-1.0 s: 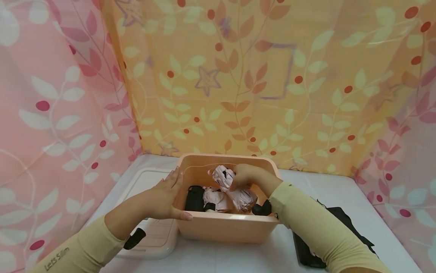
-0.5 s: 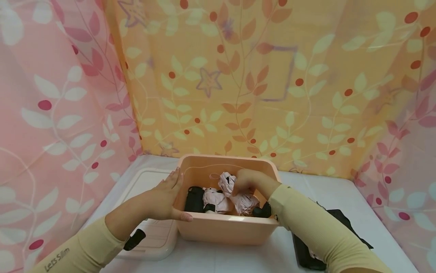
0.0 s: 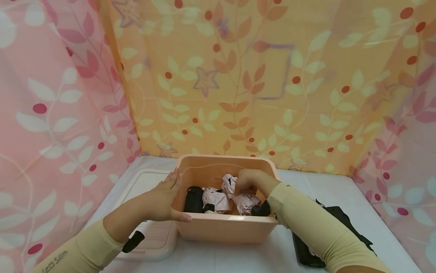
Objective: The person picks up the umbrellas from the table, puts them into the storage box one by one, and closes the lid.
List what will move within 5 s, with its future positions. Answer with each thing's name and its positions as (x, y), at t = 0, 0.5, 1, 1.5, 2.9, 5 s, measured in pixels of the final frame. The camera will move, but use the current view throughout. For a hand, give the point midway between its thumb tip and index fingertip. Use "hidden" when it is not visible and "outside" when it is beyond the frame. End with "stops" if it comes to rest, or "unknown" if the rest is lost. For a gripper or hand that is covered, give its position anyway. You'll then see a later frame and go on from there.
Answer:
right hand: (236, 193) (230, 174) (231, 171) (231, 167) (339, 183) unknown

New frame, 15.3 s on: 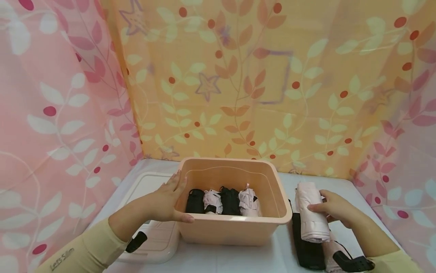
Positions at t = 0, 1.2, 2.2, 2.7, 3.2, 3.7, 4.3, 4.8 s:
tightly rolled pale pink umbrella: (312, 212) (249, 156) (207, 178) (197, 184) (192, 194) (199, 198) stops
right hand: (312, 203) (245, 147) (202, 170) (190, 177) (190, 172) (196, 162) (212, 147) unknown

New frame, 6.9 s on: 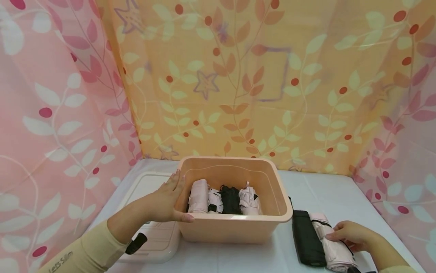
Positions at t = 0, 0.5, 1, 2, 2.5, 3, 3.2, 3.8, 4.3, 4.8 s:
pale pink umbrella with black trim: (332, 243) (333, 238) (335, 234) (278, 163) (236, 173) (225, 182) (225, 186) (222, 190) (223, 198) (223, 198)

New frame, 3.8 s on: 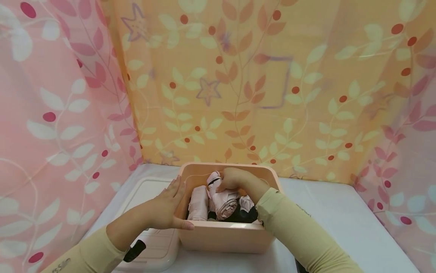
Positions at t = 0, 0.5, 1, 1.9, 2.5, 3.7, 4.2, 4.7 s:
pale pink umbrella with black trim: (222, 196) (222, 205) stops
smooth black folded umbrella: (302, 248) (302, 248) (302, 248) (302, 248) (302, 248) (302, 248) (312, 248) hidden
right hand: (219, 191) (217, 166) (222, 160) (266, 149) (311, 176) (316, 241) (306, 242) unknown

